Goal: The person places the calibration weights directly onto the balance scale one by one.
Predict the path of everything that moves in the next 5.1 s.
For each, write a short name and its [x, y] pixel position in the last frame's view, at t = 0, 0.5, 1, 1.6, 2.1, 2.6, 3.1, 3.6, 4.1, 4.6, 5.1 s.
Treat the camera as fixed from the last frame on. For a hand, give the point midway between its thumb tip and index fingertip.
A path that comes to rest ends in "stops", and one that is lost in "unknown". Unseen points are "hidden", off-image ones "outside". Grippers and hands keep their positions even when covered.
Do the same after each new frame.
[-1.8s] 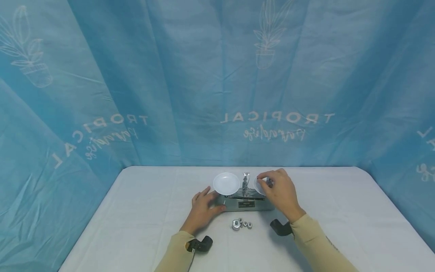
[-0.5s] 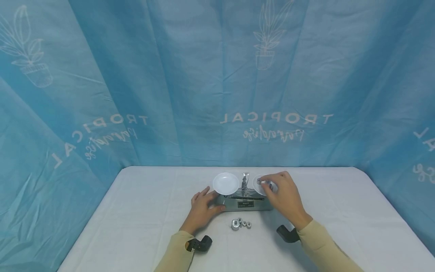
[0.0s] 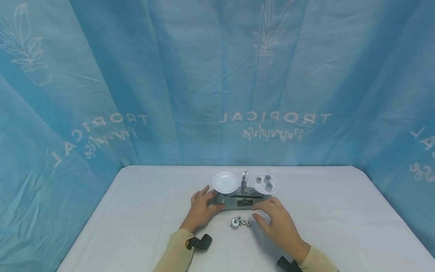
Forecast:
small silver calibration weight: [248, 224] [248, 224] [248, 224] [248, 223] [248, 222] [248, 219] [249, 211] [252, 202] [256, 195] [259, 190] [260, 186]
right hand: [253, 213] [249, 222] [247, 222] [248, 224] [249, 223] [249, 218] [250, 211] [254, 203] [257, 196] [261, 190] [262, 186]

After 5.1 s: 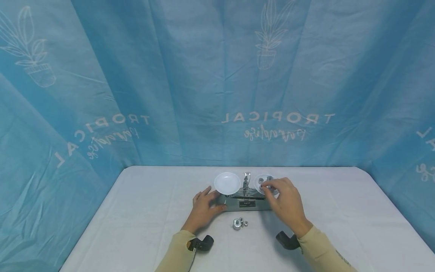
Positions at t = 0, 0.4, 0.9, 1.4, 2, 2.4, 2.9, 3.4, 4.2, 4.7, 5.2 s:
right hand: [264, 187] [264, 185] [263, 185] [264, 185] [260, 187] [253, 195] [245, 206] [240, 213] [236, 222] stops

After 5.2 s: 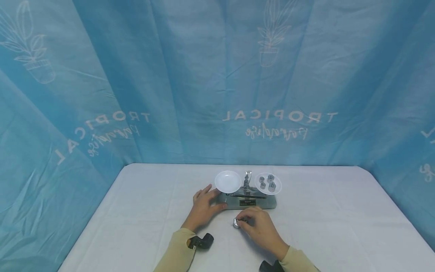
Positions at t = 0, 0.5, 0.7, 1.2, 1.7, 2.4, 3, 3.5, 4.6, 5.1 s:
large silver calibration weight: [237, 223] [237, 223] [237, 223] [237, 221] [236, 214] [240, 204] [242, 193] [238, 187] [232, 178] [229, 175]
right hand: [238, 222] [237, 222] [237, 221] [238, 219] [238, 213] [241, 202] [243, 192] [240, 185] [234, 175] [230, 172]

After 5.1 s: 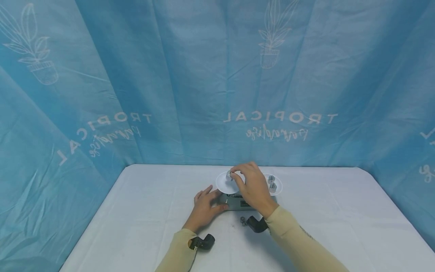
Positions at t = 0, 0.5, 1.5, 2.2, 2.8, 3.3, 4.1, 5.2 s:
right hand: [231, 173] [228, 172] [227, 172] [233, 181] [236, 195] [237, 208] [239, 215] [242, 216]

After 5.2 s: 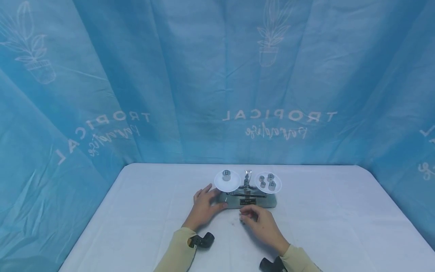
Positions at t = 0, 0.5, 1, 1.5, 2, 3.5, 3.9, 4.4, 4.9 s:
small silver calibration weight: [241, 218] [241, 217] [241, 218] [241, 217] [240, 215] [234, 206] [232, 203] [230, 198] [227, 192]
right hand: [241, 214] [242, 217] [242, 217] [242, 214] [242, 213] [234, 205] [233, 202] [232, 196] [228, 190]

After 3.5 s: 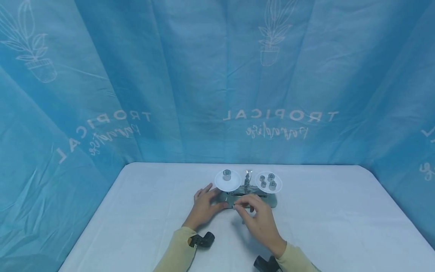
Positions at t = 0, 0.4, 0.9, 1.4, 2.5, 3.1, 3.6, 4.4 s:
small silver calibration weight: [235, 206] [232, 203] [231, 197] [227, 191] [223, 183] stops
right hand: [235, 205] [233, 202] [232, 196] [229, 190] [224, 182] stops

